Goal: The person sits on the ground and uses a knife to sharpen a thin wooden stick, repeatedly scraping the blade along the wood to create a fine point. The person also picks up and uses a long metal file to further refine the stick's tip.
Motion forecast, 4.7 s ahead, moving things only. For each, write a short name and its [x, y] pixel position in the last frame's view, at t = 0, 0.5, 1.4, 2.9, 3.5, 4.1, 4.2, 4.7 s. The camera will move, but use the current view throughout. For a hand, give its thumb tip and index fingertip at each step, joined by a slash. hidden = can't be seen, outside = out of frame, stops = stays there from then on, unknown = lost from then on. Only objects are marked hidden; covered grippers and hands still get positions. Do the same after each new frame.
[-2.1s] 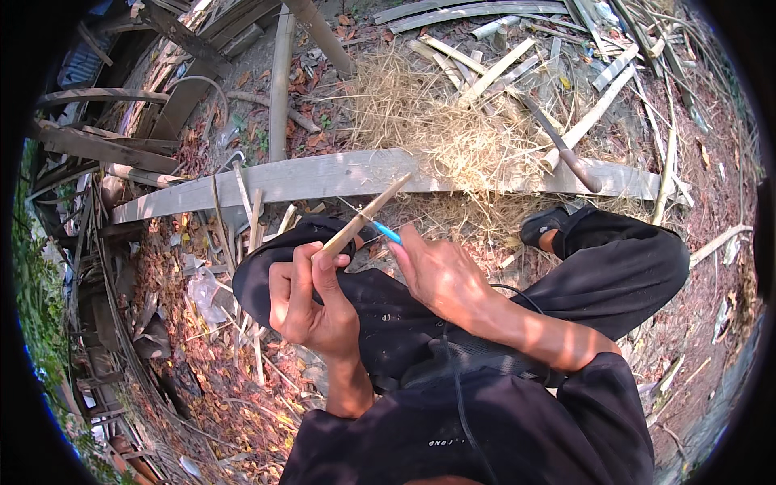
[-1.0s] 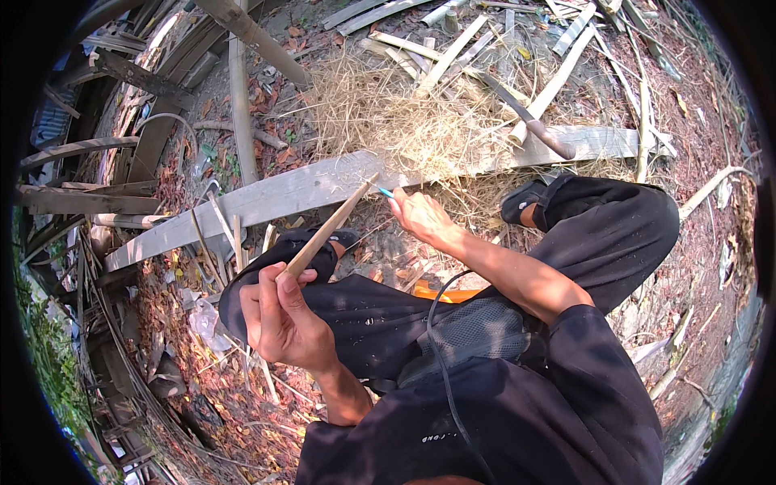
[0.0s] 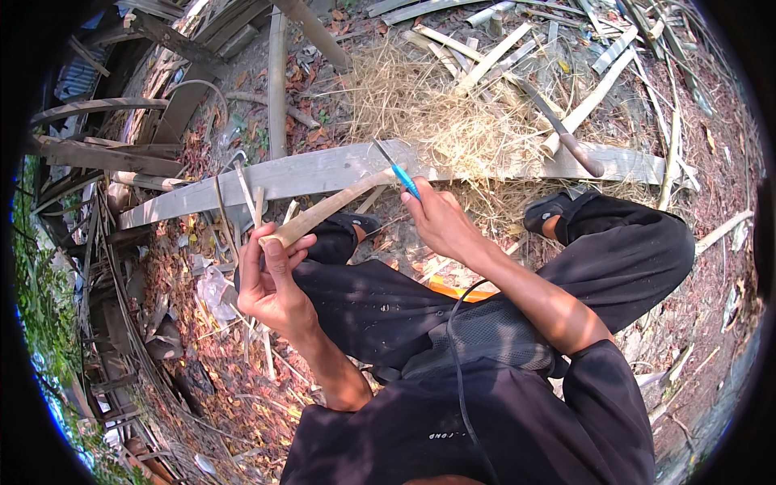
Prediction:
blue utility knife: [405, 179] [372, 226] [376, 214] [417, 166] [364, 205] [394, 172] [386, 171] [393, 168]
thin pale bamboo strip: [330, 206] [353, 206] [362, 195] [355, 184] [336, 187] [351, 188] [352, 188] [355, 182]
left hand: [270, 239]/[272, 227] [305, 244]/[301, 258] [320, 232]/[316, 244] [288, 217]/[287, 227] [270, 219]/[271, 231] [288, 214]/[287, 221] stops
right hand: [408, 197]/[418, 197] [390, 247]/[400, 236] [399, 219]/[411, 213] [420, 180]/[426, 176] [371, 221]/[387, 222] [400, 182]/[408, 183] [399, 181]/[408, 177] [408, 179]/[417, 177]

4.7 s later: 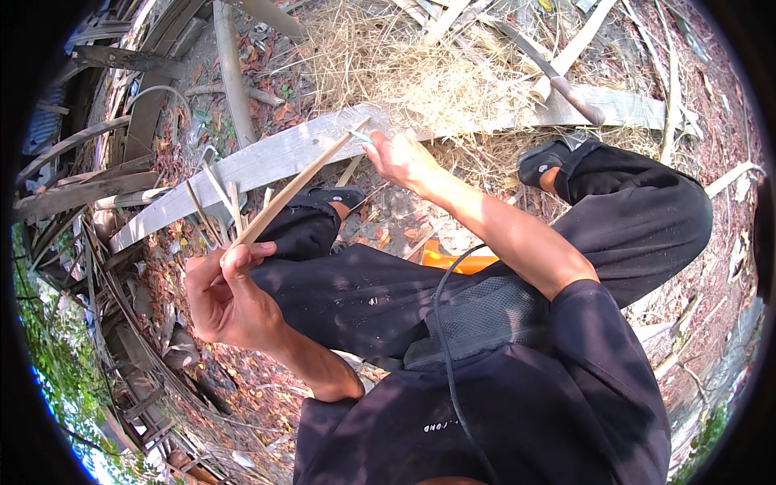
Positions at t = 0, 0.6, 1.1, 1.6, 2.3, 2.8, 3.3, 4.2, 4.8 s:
blue utility knife: [363, 138] [400, 141] [419, 129] [416, 128] [566, 108] [569, 120] [550, 124] outside [672, 24]
thin pale bamboo strip: [301, 181] [292, 192] [195, 215] hidden hidden hidden hidden hidden hidden
wide brownish bamboo strip: [483, 4] [483, 4] [483, 4] [483, 4] [483, 4] outside outside outside [641, 9]
left hand: [232, 244]/[232, 248] [260, 246]/[252, 252] [167, 335]/[179, 328] [230, 278]/[232, 284] [455, 21]/[448, 15] [458, 26]/[451, 21] outside outside [414, 99]/[443, 78]
right hand: [381, 147]/[390, 143] [394, 149]/[403, 141] [420, 139]/[429, 143] [420, 138]/[432, 140] [573, 123]/[568, 108] [572, 128]/[568, 122] [559, 138]/[551, 132] outside [654, 2]/[649, 17]

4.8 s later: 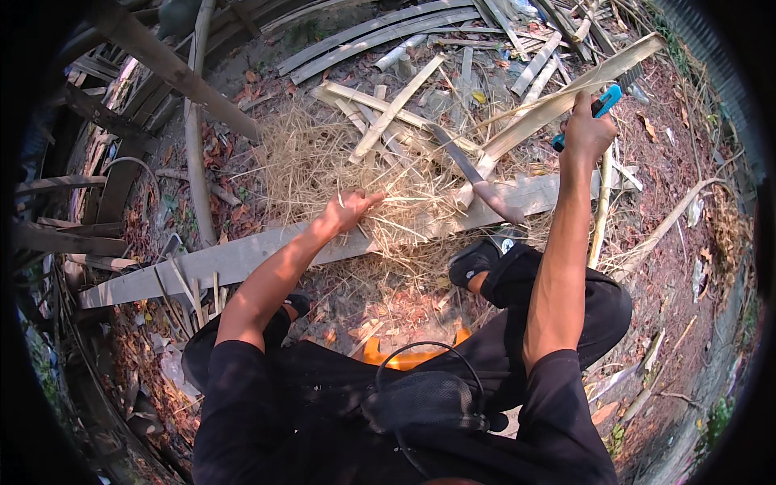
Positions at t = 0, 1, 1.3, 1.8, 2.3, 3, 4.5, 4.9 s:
blue utility knife: [599, 107] [360, 143] [308, 196] [307, 222] [329, 283] [354, 229] [401, 292] [424, 303]
wide brownish bamboo strip: [570, 97] [345, 139] [276, 215] [293, 205] [286, 258] [246, 244] [209, 226] [229, 231]
left hand: [358, 211]/[383, 192] [265, 177]/[252, 148] [218, 282]/[213, 265] [259, 338]/[251, 315] [181, 242]/[173, 185] [197, 245]/[188, 222] [156, 179]/[171, 193] [194, 207]/[202, 217]
right hand: [581, 89]/[575, 107] [341, 156]/[347, 165] [295, 198]/[300, 210] [296, 237]/[302, 235] [329, 300]/[338, 291] [347, 241]/[349, 228] [404, 302]/[409, 287] [487, 189]/[497, 174]

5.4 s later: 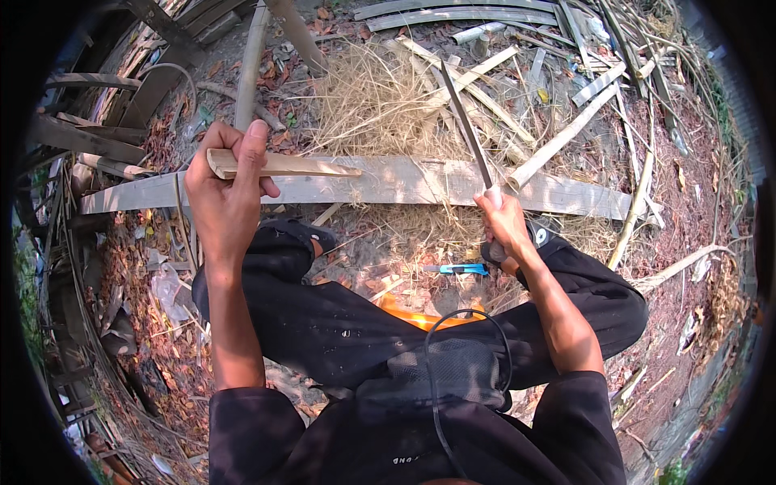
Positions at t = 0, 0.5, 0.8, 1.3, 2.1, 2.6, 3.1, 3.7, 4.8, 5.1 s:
wide brownish bamboo strip: [285, 165] [266, 200] [276, 198] [274, 196] [284, 227] [276, 228] [272, 215] [272, 232] [280, 220] [302, 214]
machete with wooden handle: [478, 155] [377, 199] [359, 141] [399, 199] [395, 207] [405, 134] [383, 192] [381, 213] [392, 170] [385, 160]
left hand: [263, 128]/[259, 157] [227, 189]/[238, 210] [244, 182]/[251, 205] [236, 190]/[241, 208] [206, 249]/[239, 256] [209, 240]/[242, 250] [205, 220]/[238, 232] [199, 257]/[230, 260] [224, 266]/[234, 254] [259, 244]/[252, 226]
right hand: [477, 199]/[483, 211] [417, 248]/[427, 247] [411, 215]/[420, 222] [436, 247]/[443, 249] [437, 246]/[444, 245] [402, 211]/[411, 219] [417, 233]/[426, 233] [423, 249]/[430, 249] [417, 226]/[427, 227] [408, 216]/[418, 214]

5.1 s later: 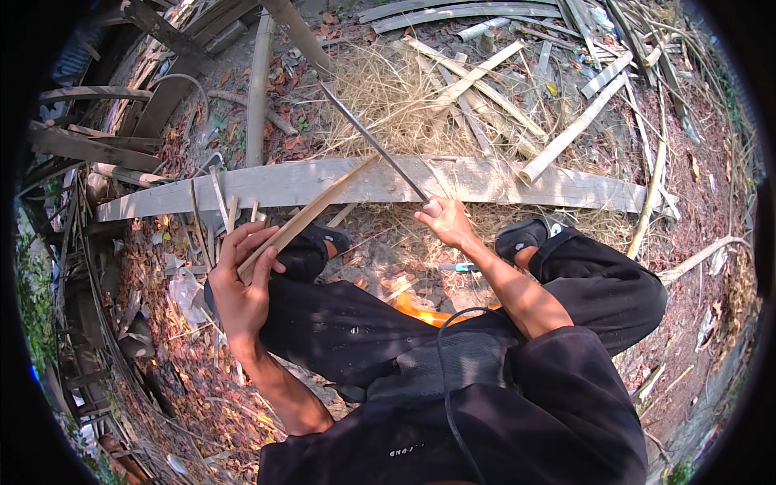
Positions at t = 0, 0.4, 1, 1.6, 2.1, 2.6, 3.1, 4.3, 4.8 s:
wide brownish bamboo strip: [308, 215] [274, 214] [284, 215] [282, 220] [275, 208] [268, 205] [276, 214] [276, 219] [271, 213]
machete with wooden handle: [388, 159] [384, 173] [390, 190] [391, 199] [395, 154] [369, 140] [363, 127] [367, 174] [386, 180]
left hand: [267, 245]/[260, 228] [242, 233]/[238, 228] [250, 234]/[245, 231] [233, 236]/[235, 238] [243, 232]/[215, 238] [253, 243]/[229, 251] [242, 248]/[214, 251] [245, 250]/[220, 262] [234, 234]/[214, 246]
right hand: [417, 215]/[428, 213] [407, 225]/[419, 223] [426, 236]/[431, 233] [428, 241]/[437, 239] [419, 218]/[427, 215] [391, 210]/[402, 211] [381, 197]/[398, 198] [409, 233]/[418, 234] [422, 229]/[431, 226]

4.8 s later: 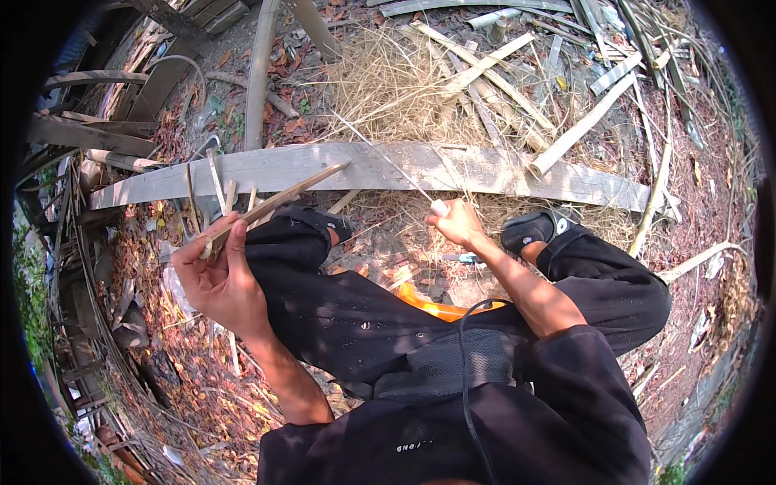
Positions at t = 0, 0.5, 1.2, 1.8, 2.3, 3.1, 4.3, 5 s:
blue utility knife: [467, 258] [467, 258] [471, 260] [380, 258] [394, 272] [380, 208] [397, 177] [405, 197]
wide brownish bamboo strip: [278, 201] [296, 174] [311, 162] [315, 172] [325, 189] [346, 181] [335, 170] [366, 175]
machete with wooden handle: [395, 167] [482, 120] stops
left hand: [236, 225]/[213, 238] [256, 174]/[229, 162] [287, 167]/[258, 153] [267, 172]/[264, 149] [284, 202]/[273, 196] [292, 200]/[281, 200] [282, 184]/[266, 184] [315, 199]/[291, 204]
right hand: [430, 220]/[438, 217] [470, 225]/[476, 219] [484, 258]/[483, 252] [425, 234]/[421, 229] [383, 246]/[401, 241] [368, 232]/[385, 220] [379, 209]/[393, 208] [377, 222]/[394, 219]

